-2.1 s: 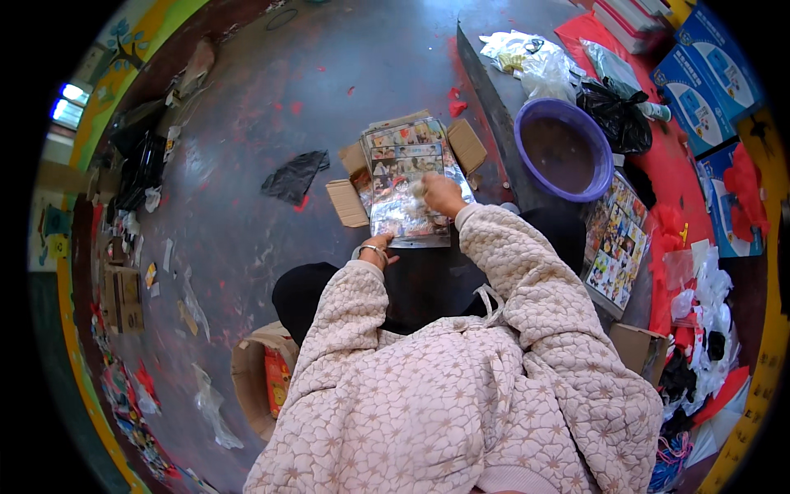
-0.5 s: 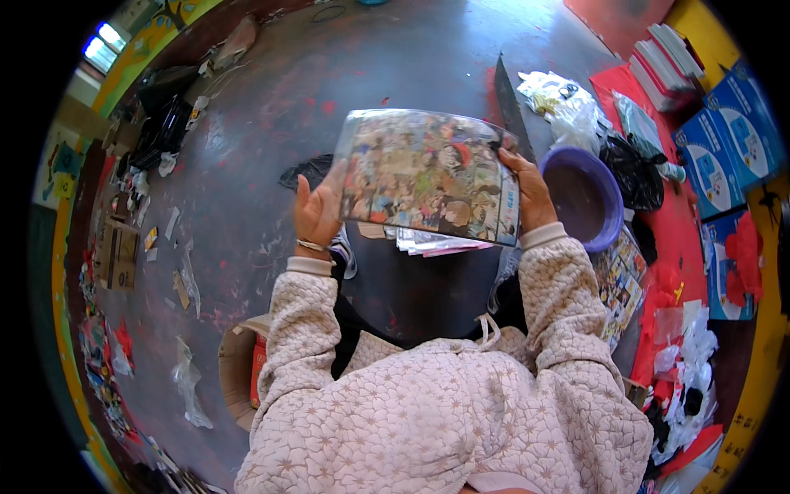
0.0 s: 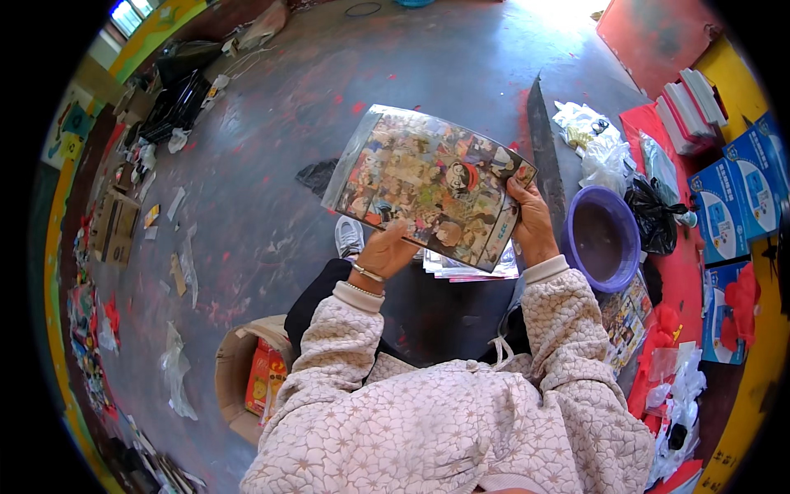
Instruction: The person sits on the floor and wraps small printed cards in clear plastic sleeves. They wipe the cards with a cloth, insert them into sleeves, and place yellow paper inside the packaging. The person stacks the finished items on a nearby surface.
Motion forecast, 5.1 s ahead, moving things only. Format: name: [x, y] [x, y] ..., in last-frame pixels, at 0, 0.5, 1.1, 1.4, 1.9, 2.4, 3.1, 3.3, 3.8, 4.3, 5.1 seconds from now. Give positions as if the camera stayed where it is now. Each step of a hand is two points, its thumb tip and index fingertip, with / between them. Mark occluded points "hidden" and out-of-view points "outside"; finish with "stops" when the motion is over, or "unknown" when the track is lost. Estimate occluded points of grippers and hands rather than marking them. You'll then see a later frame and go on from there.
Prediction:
cartoon sheet in clear plastic sleeve: [426, 185] [434, 195] [458, 195] [455, 238] [462, 245] [469, 252] [463, 246] [459, 248] [452, 254] [462, 257] [469, 260]
off-white wiping cloth: hidden [515, 214] [506, 202] [502, 196] [496, 187] [433, 266] [426, 255] [436, 250] [491, 215] [444, 256] [409, 257]
left hand: [403, 218]/[421, 193] [394, 209]/[406, 201] [304, 213]/[360, 179] [377, 234]/[388, 222] [438, 255]/[437, 258] [438, 281]/[443, 272] [434, 277]/[439, 270] [429, 280]/[432, 275] [431, 277]/[435, 280] [415, 275]/[423, 275] [425, 278]/[428, 276]
right hand: [512, 178]/[510, 169] [510, 176]/[508, 178] [547, 174]/[541, 173] [515, 175]/[514, 183] [504, 188]/[507, 185] [441, 269]/[441, 266] [426, 276]/[427, 269] [453, 268]/[452, 264] [504, 219]/[505, 217] [436, 276]/[434, 267] [421, 263]/[418, 260]

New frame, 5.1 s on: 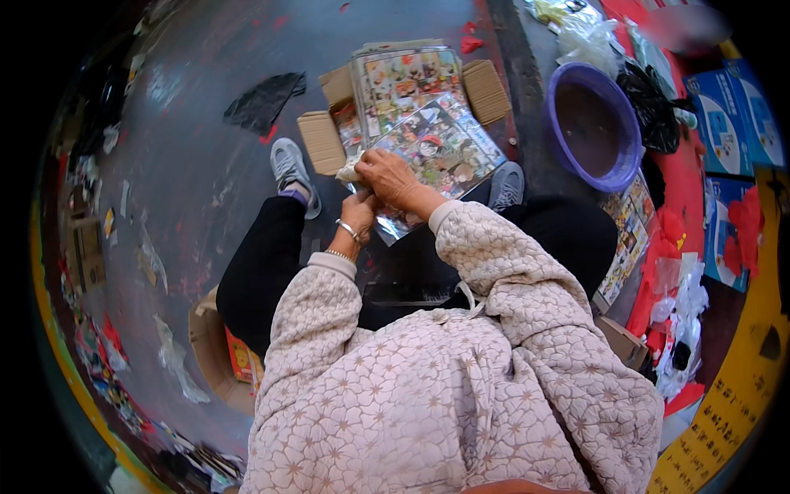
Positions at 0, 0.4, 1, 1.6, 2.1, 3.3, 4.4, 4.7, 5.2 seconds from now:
cartoon sheet in clear plastic sleeve: [430, 161] [407, 171] [391, 161] [401, 147] [400, 158] [405, 160] [381, 123] [397, 132] [397, 137]
off-white wiping cloth: [351, 172] [462, 115] [432, 131] [369, 176] [468, 113] [457, 119] [472, 72] [383, 166] [488, 102]
left hand: [378, 192]/[382, 189] [358, 197]/[364, 194] [362, 196]/[363, 198] [378, 195]/[380, 186] [379, 197]/[380, 193] [376, 192]/[386, 187] [372, 177]/[386, 173] [401, 188]/[410, 187] [395, 192]/[403, 191]
right hand: [367, 176]/[362, 173] [471, 122]/[469, 117] [448, 143]/[446, 137] [379, 181]/[381, 175] [465, 123]/[467, 118] [463, 130]/[465, 125] [474, 73]/[478, 70] [387, 165]/[393, 160] [490, 105]/[495, 100]

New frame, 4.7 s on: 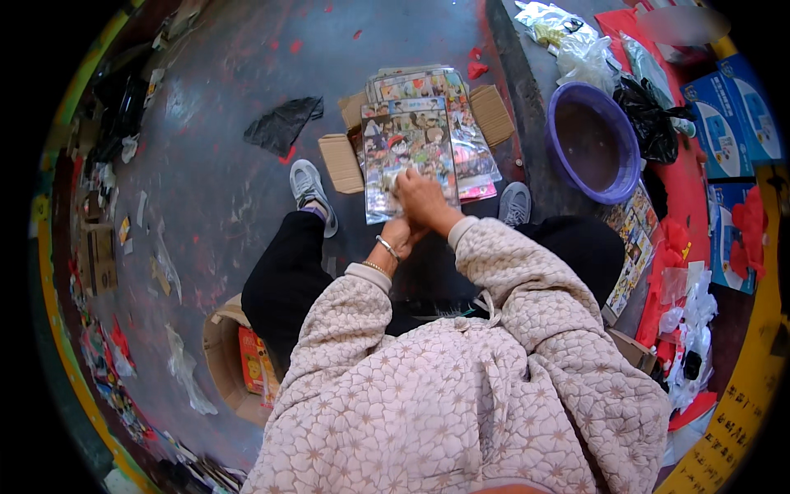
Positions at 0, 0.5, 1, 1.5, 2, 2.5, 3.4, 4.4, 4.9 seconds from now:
off-white wiping cloth: [396, 188] [492, 125] [496, 108] [452, 151] [441, 110] [439, 101] [506, 96] [434, 107] [530, 104]
left hand: [413, 209]/[422, 208] [407, 213]/[415, 212] [430, 220]/[437, 229] [398, 184]/[462, 180] [411, 111]/[421, 96] [388, 83]/[402, 73] [368, 93]/[373, 91] [412, 119]/[417, 98] [358, 141]/[357, 136]
right hand: [399, 187]/[405, 182] [494, 128]/[499, 123] [521, 99]/[487, 83] [483, 134]/[453, 123] [481, 83]/[463, 79] [484, 98]/[471, 91] [537, 64]/[528, 61] [442, 104]/[434, 88] [546, 83]/[527, 70]

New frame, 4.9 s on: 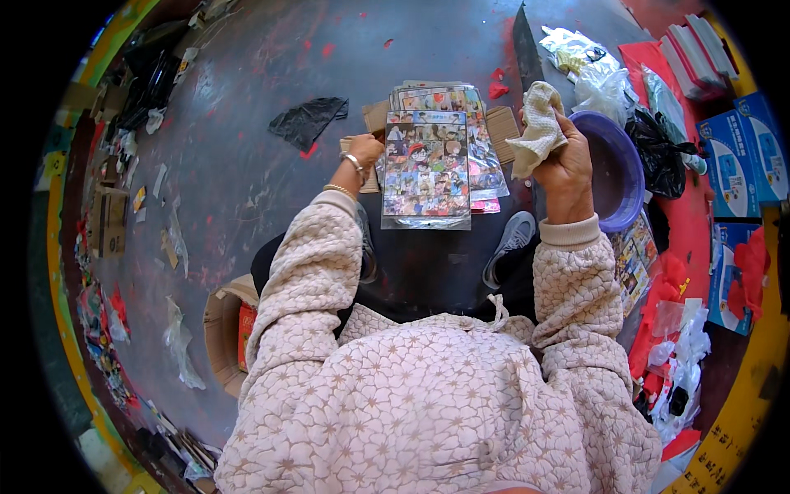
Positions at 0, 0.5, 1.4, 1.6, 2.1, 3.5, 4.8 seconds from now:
cartoon sheet in clear plastic sleeve: [426, 168] [428, 169] [472, 168] [437, 152] [407, 129] [450, 145] [429, 125]
off-white wiping cloth: [537, 128] [542, 139] [427, 104] [499, 93] [520, 105] [385, 158] [377, 172]
left hand: [379, 145]/[379, 140] [399, 144]/[382, 145] [403, 114]/[428, 109] [363, 103]/[392, 97] [338, 101]/[363, 92] [372, 106]/[406, 112] [378, 111]/[417, 115]
right hand: [554, 110]/[537, 97] [558, 119]/[544, 106] [439, 113]/[450, 91] [501, 99]/[510, 88] [532, 79]/[510, 73] [383, 163]/[394, 137] [390, 163]/[384, 146]

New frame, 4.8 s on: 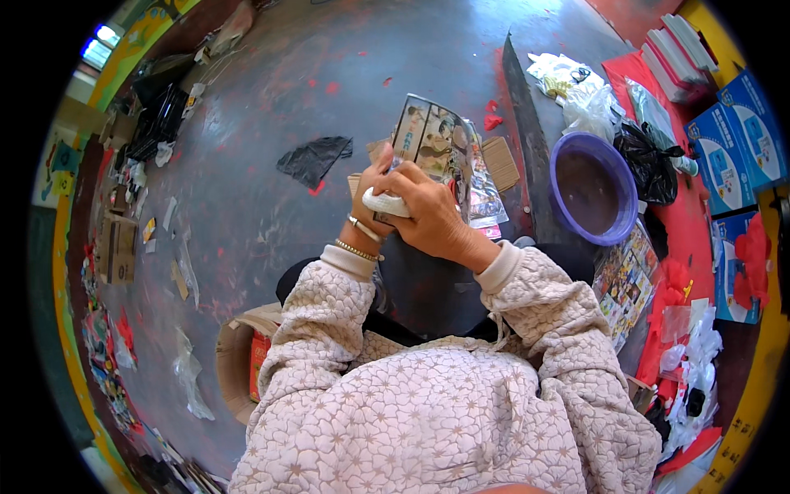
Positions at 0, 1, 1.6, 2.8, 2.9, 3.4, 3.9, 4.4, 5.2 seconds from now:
cartoon sheet in clear plastic sleeve: [430, 158] [406, 143] [404, 147] [426, 172] [425, 178] [399, 153] [418, 204] [431, 191] [437, 208]
off-white wiping cloth: [385, 203] [489, 144] [495, 133] [434, 128] [386, 175] [503, 154] [454, 158] [484, 144] [447, 131]
left hand: [382, 148]/[418, 149] [303, 163]/[374, 124] [340, 142]/[367, 132] [371, 148]/[407, 143] [361, 145]/[391, 147] [324, 142]/[361, 127] [364, 140]/[403, 130] [360, 147]/[408, 143] [402, 162]/[434, 165]
right hand: [396, 194]/[390, 178] [487, 115]/[478, 112] [487, 110]/[488, 109] [428, 133]/[435, 120] [393, 177]/[394, 161] [506, 125]/[501, 126] [445, 140]/[449, 130] [491, 110]/[493, 118] [442, 123]/[449, 118]

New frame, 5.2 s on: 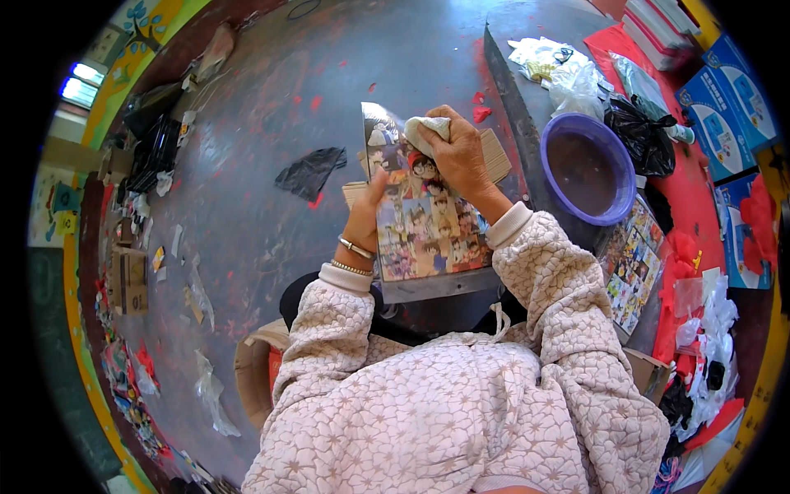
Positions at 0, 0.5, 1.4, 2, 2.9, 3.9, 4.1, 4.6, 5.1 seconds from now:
cartoon sheet in clear plastic sleeve: [426, 210] [401, 186] [381, 181] [381, 168] [392, 154] [376, 160] [397, 145] [345, 150] [377, 144]
off-white wiping cloth: [426, 133] [407, 217] [450, 154] [472, 172] [478, 160] [404, 178] [387, 208] [490, 159] [450, 138]
left hand: [386, 171]/[419, 168] [344, 157]/[383, 151] [328, 160]/[363, 145] [316, 163]/[363, 144] [375, 192]/[387, 173] [360, 164]/[390, 156] [349, 161]/[383, 153] [311, 159]/[337, 139] [334, 166]/[367, 144]
right hand: [420, 127]/[426, 120] [398, 244]/[390, 233] [455, 124]/[462, 121] [450, 134]/[444, 134] [462, 122]/[458, 117] [402, 181]/[394, 170] [389, 207]/[381, 200] [482, 125]/[480, 127] [449, 132]/[460, 126]

